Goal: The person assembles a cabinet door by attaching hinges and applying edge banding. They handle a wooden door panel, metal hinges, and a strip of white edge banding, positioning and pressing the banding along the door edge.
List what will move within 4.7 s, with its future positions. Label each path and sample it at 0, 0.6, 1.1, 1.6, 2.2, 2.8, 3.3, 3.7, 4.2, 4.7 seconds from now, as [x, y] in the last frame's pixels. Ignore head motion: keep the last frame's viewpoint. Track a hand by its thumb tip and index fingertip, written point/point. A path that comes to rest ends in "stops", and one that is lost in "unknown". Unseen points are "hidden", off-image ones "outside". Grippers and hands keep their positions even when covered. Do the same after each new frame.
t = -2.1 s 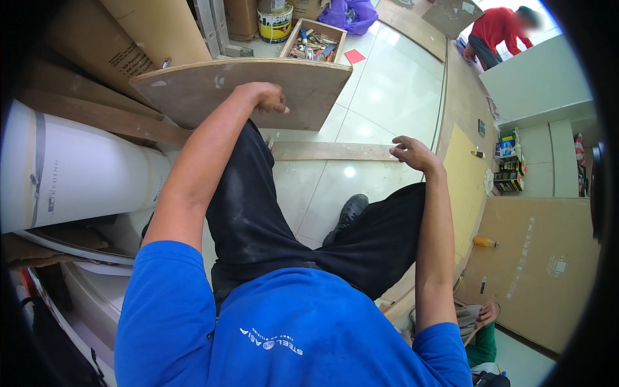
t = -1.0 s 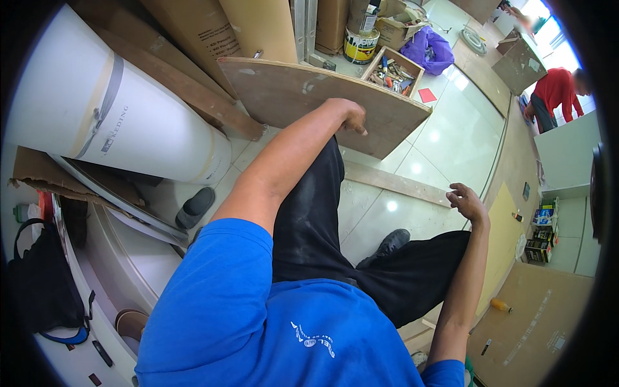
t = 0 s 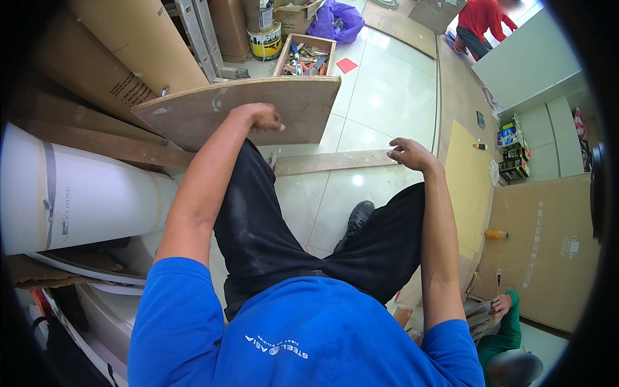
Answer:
left hand: [282, 129]/[276, 126] [283, 128]/[275, 126] [283, 128]/[274, 125] [283, 127]/[275, 125] [282, 128]/[275, 126] [280, 129]/[272, 124] [279, 128]/[272, 124] [274, 129]/[268, 123] [274, 127]/[265, 124] [153, 122]/[144, 111]

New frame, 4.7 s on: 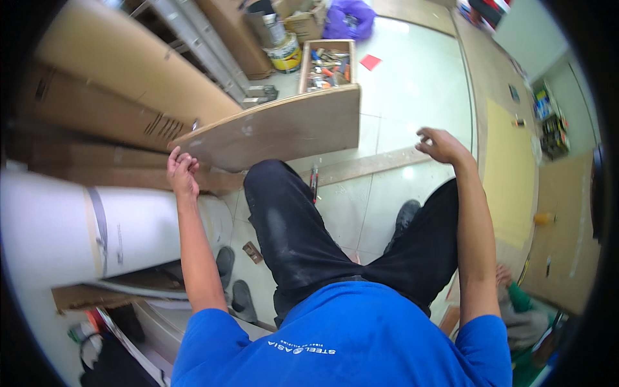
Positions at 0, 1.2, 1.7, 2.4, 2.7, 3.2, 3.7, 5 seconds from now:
wooden cabinet door with hinges: [273, 129] [278, 131] [284, 123] [336, 77] [387, 107] [430, 103] [474, 82] [416, 121]
left hand: [191, 155]/[180, 146] [187, 146]/[181, 142] [183, 121]/[175, 112] outside [455, 18]/outside [360, 90]/[350, 85] [321, 117]/[314, 114] [307, 159]/[298, 153]
right hand: [418, 146]/[420, 134] [317, 112]/[304, 77] [343, 101]/[335, 72] [300, 81]/[359, 45] [392, 46]/[434, 24] [469, 67]/[475, 62] [494, 11]/[495, 4] [430, 94]/[416, 68]

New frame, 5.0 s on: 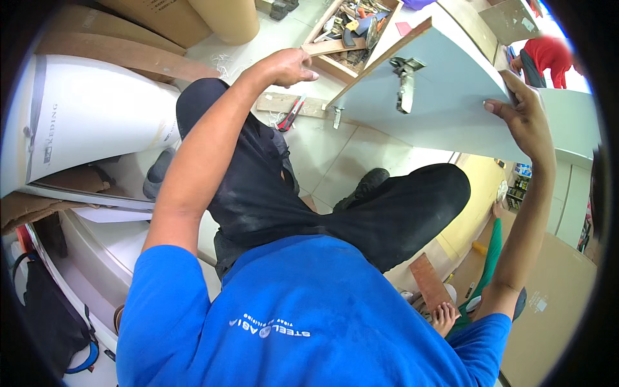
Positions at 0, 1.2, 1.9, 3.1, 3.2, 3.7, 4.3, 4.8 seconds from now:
wooden cabinet door with hinges: [426, 102] [413, 76] [399, 89] stops
red and black utility knife: [291, 114] [303, 102] [318, 115] [322, 114] [321, 113] [322, 113] [319, 119] [320, 112]
left hand: [317, 78]/[306, 68] [301, 116]/[291, 112] [321, 127]/[315, 123] [323, 126]/[317, 124] [323, 125]/[317, 123] [322, 125]/[318, 123] [322, 130]/[317, 129] [320, 124]/[317, 122]
right hand: [491, 104]/[492, 76] [443, 88]/[446, 12] [416, 60]/[429, 30] [429, 65]/[438, 31] [431, 67]/[439, 33] stops

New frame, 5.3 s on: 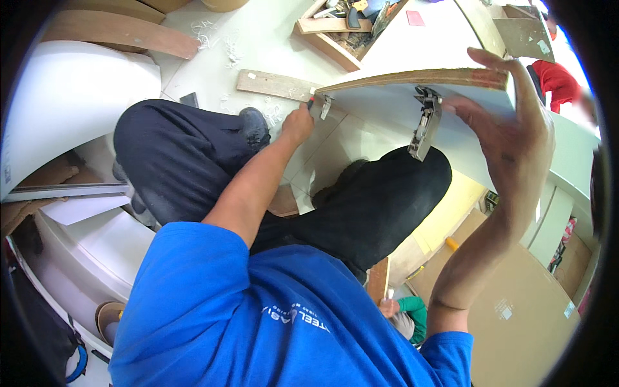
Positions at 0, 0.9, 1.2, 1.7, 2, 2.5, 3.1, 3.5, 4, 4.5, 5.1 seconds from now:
wooden cabinet door with hinges: [424, 116] [418, 125] [425, 129] [423, 137] [461, 158] [491, 142] [396, 62] [372, 54] [365, 59] stops
red and black utility knife: [309, 104] [310, 99] [306, 109] [261, 79] [261, 85] stops
left hand: [310, 116]/[304, 111] [306, 111]/[303, 107] [302, 117]/[296, 112] [262, 94]/[251, 80] [314, 88]/[300, 74] outside outside outside outside outside outside
right hand: [466, 101]/[486, 60] [464, 105]/[489, 70] [457, 105]/[484, 67] [464, 126]/[499, 79] [539, 181]/[552, 156] [570, 243]/[578, 231] [487, 152]/[493, 144] [472, 135]/[479, 130] [465, 127]/[473, 122] stops

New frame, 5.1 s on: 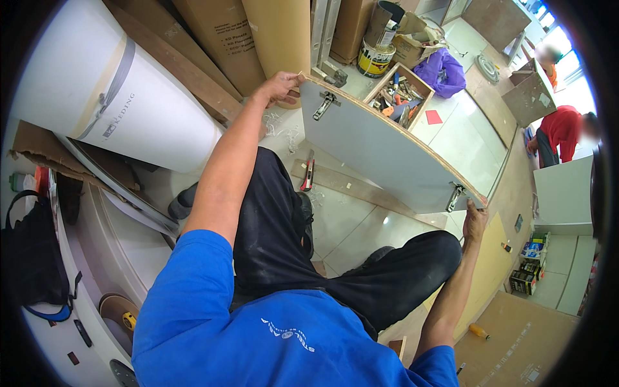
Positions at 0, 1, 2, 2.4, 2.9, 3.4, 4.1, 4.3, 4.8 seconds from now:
left hand: [307, 77]/[308, 83] [299, 71]/[303, 79] [299, 68]/[296, 74] [296, 74]/[295, 68] [300, 71]/[295, 69] [294, 71]/[285, 61] [266, 50]/[281, 61] [274, 50]/[285, 64] [423, 167]/[443, 133]
right hand: [469, 199]/[476, 193] [468, 203]/[475, 196] [467, 204]/[474, 196] [468, 203]/[475, 196] [467, 204]/[474, 197] [462, 202]/[469, 196] [462, 198]/[469, 190] [458, 200]/[466, 190] [455, 197]/[464, 188]

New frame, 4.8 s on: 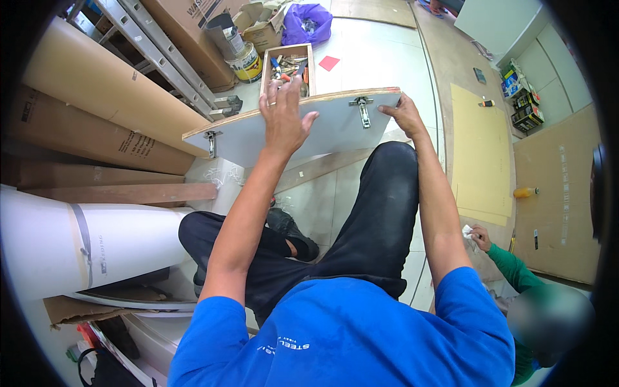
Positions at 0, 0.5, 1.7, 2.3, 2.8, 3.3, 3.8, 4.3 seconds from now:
wooden cabinet door with hinges: [292, 131] [297, 128] [299, 128] [303, 127] [297, 128] [314, 127] stops
left hand: [316, 114]/[299, 76] [325, 104]/[313, 63] [299, 104]/[311, 77] [316, 100]/[315, 59] [289, 114]/[287, 78] [332, 112]/[333, 62] [369, 100]/[384, 60] [409, 75]/[392, 39]

